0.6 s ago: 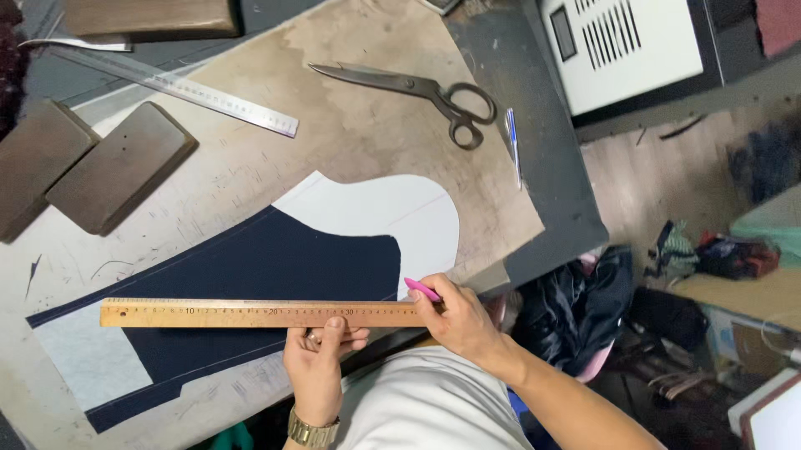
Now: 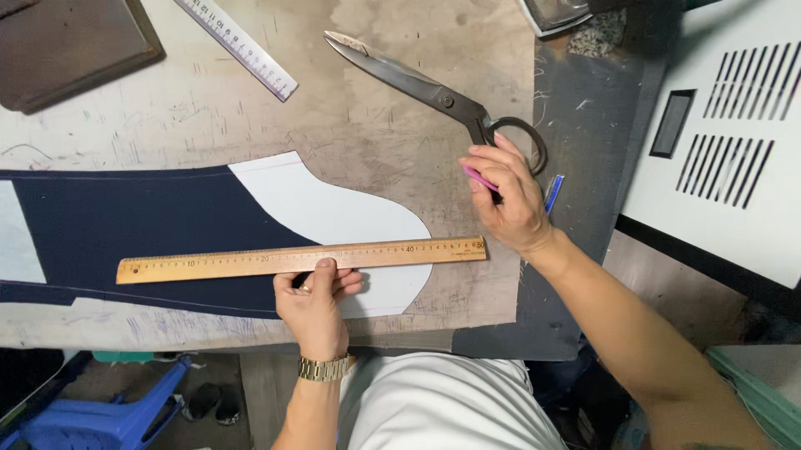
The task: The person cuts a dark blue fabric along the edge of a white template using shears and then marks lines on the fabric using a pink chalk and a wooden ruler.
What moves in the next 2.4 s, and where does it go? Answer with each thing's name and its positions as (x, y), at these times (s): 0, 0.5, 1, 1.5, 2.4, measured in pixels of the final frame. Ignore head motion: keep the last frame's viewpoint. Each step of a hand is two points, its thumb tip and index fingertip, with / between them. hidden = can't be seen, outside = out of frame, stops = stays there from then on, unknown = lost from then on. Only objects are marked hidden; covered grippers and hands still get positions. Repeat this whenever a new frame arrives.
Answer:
pink tailor's chalk: (481, 179) (468, 193) (421, 206) (404, 221) (445, 236)
left hand: (327, 259)/(309, 266) (334, 253)/(316, 262) (334, 251)/(317, 261) (334, 251)/(318, 261) (368, 272)/(349, 273)
right hand: (472, 177)/(474, 179) (468, 198)/(460, 194) (426, 207)/(424, 203) (403, 223)/(419, 226) (449, 246)/(447, 242)

